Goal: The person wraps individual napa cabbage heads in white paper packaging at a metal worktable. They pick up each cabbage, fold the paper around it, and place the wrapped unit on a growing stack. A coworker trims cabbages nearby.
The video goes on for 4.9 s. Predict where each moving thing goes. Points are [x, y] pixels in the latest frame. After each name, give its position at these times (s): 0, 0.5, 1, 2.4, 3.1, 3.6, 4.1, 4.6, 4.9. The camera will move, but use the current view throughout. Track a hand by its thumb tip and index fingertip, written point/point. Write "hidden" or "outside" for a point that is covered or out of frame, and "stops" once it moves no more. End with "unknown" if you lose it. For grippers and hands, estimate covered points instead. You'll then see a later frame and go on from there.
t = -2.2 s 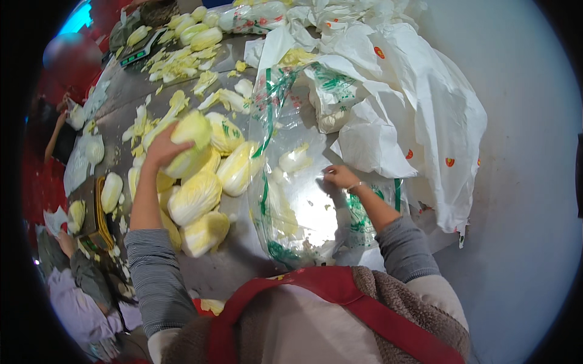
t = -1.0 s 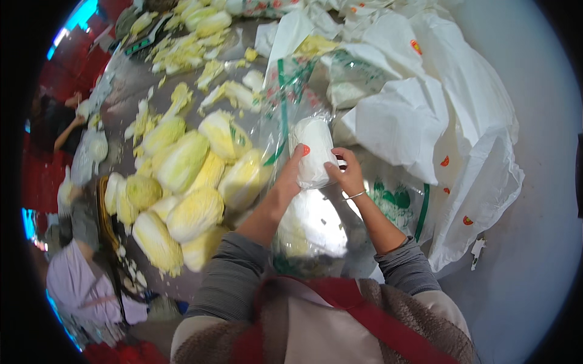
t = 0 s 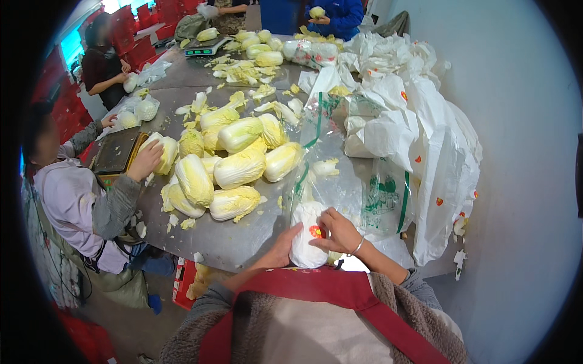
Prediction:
pale yellow napa cabbage: [310, 234] [306, 229] [293, 215] [189, 135] [184, 146] stops
pale yellow napa cabbage: hidden hidden hidden [355, 144] [347, 158] [307, 193] [295, 211] [277, 199] [273, 207]
white wrapping paper with red sticker: [310, 234] [318, 227] [315, 209] [434, 122] stops
white wrapping paper with red sticker: hidden hidden hidden [355, 144] [347, 159] [307, 194] [294, 211] [277, 199] [274, 207]
clear plastic bag with green print: [346, 173] [346, 173] [346, 173] [334, 167] [342, 178] stops
left hand: [301, 223]/[312, 224] [296, 221]/[311, 224] [270, 211]/[291, 211] [182, 113]/[184, 120] [238, 143]/[228, 130] [292, 197]/[311, 198] [272, 195]/[298, 198] [271, 210]/[273, 198] [271, 210]/[273, 202]
right hand: [315, 243]/[323, 230] [349, 228]/[351, 225] [337, 218]/[331, 210] [350, 171]/[353, 167] [346, 166]/[349, 153] [322, 225]/[308, 205] [317, 204]/[327, 167] [300, 229]/[306, 213] [299, 236]/[303, 217]

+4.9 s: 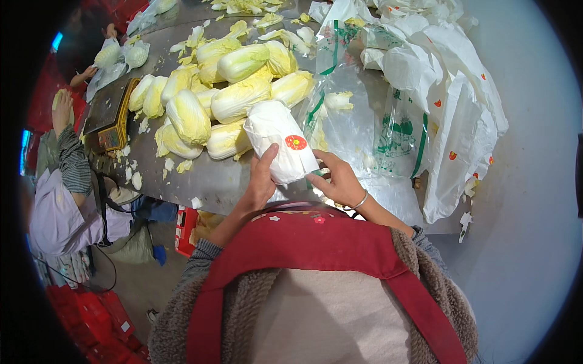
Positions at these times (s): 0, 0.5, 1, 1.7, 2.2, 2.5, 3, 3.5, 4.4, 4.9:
pale yellow napa cabbage: [280, 142] [295, 162] [300, 159] [278, 170] [191, 59] [195, 75] [189, 70] stops
pale yellow napa cabbage: [373, 58] [373, 58] [373, 58] [373, 58] [373, 58] [374, 57] [372, 77] [345, 142] [311, 151] [308, 153]
white wrapping paper with red sticker: [280, 142] [296, 162] [322, 153] [418, 55] [462, 63] stops
white wrapping paper with red sticker: [373, 58] [373, 58] [373, 58] [373, 58] [373, 58] [374, 56] [373, 74] [349, 138] [315, 153] [315, 154]
left hand: [276, 146]/[279, 137] [290, 164]/[290, 154] [273, 154]/[296, 152] [250, 152]/[291, 150] [177, 49]/[189, 48] [204, 72]/[185, 65] [240, 87]/[225, 70] [301, 130]/[328, 139] [279, 153]/[304, 149] [276, 155]/[307, 148]
right hand: [309, 178]/[314, 155] [330, 165]/[333, 165] [347, 147]/[337, 145] [525, 42]/[511, 29] [358, 106]/[360, 96] [366, 72]/[362, 58] [365, 87]/[361, 74] [380, 134]/[367, 111] [325, 175]/[332, 169] [343, 158]/[335, 149]

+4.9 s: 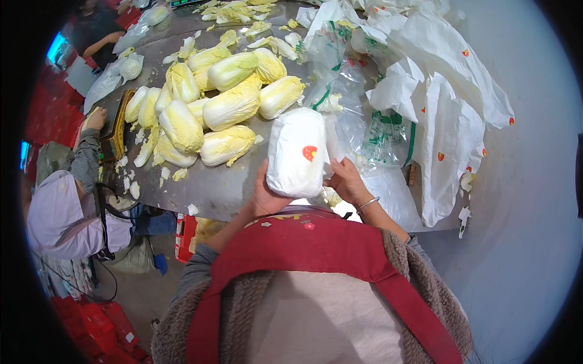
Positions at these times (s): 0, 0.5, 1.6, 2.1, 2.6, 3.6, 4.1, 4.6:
pale yellow napa cabbage: [296, 153] [287, 179] [288, 169] [182, 78] [196, 78] stops
pale yellow napa cabbage: hidden hidden hidden hidden hidden [367, 106] [346, 116] [362, 137]
white wrapping paper with red sticker: [301, 153] [246, 123] [412, 45] [411, 53] [411, 53] [441, 73] [428, 88] [428, 88]
white wrapping paper with red sticker: hidden hidden hidden hidden hidden [367, 106] [346, 116] [362, 137]
clear plastic bag with green print: [355, 105] [355, 105] [355, 105] [355, 105] [345, 125] [348, 132] [338, 137] [339, 133]
left hand: [266, 157]/[297, 150] [247, 151]/[285, 151] [266, 151]/[283, 145] [165, 60]/[176, 68] [346, 136]/[348, 113] [294, 194]/[296, 174] [294, 145]/[289, 129] [315, 156]/[311, 137]
right hand: [333, 158]/[326, 150] [341, 74]/[324, 57] [517, 38]/[511, 28] [347, 115]/[351, 103] [355, 150]/[357, 149] [413, 83]/[421, 75] [351, 125]/[339, 99] [391, 124]/[375, 111]

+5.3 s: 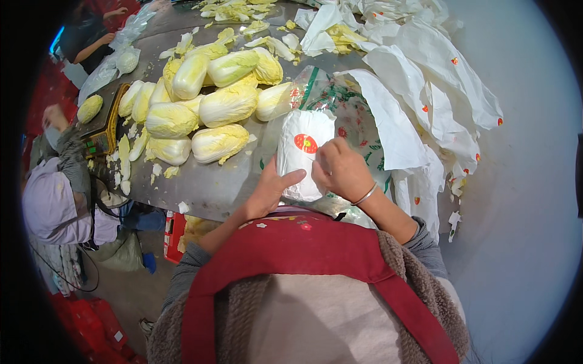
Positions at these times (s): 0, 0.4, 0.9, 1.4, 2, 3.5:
pale yellow napa cabbage: [305, 155] [289, 146] [281, 169] [291, 148] [285, 149] [270, 164]
white wrapping paper with red sticker: [305, 155] [307, 144] [316, 133] [317, 108] [345, 106] [292, 92]
left hand: [303, 171]/[300, 148] [283, 165]/[286, 150] [225, 161]/[267, 152] [236, 159]/[286, 149] [244, 143]/[281, 138] [242, 130]/[275, 129]
right hand: [316, 164]/[324, 157] [358, 141]/[348, 139] [335, 114]/[318, 111] [338, 75]/[321, 75] [394, 56]/[394, 33] [304, 125]/[297, 119]

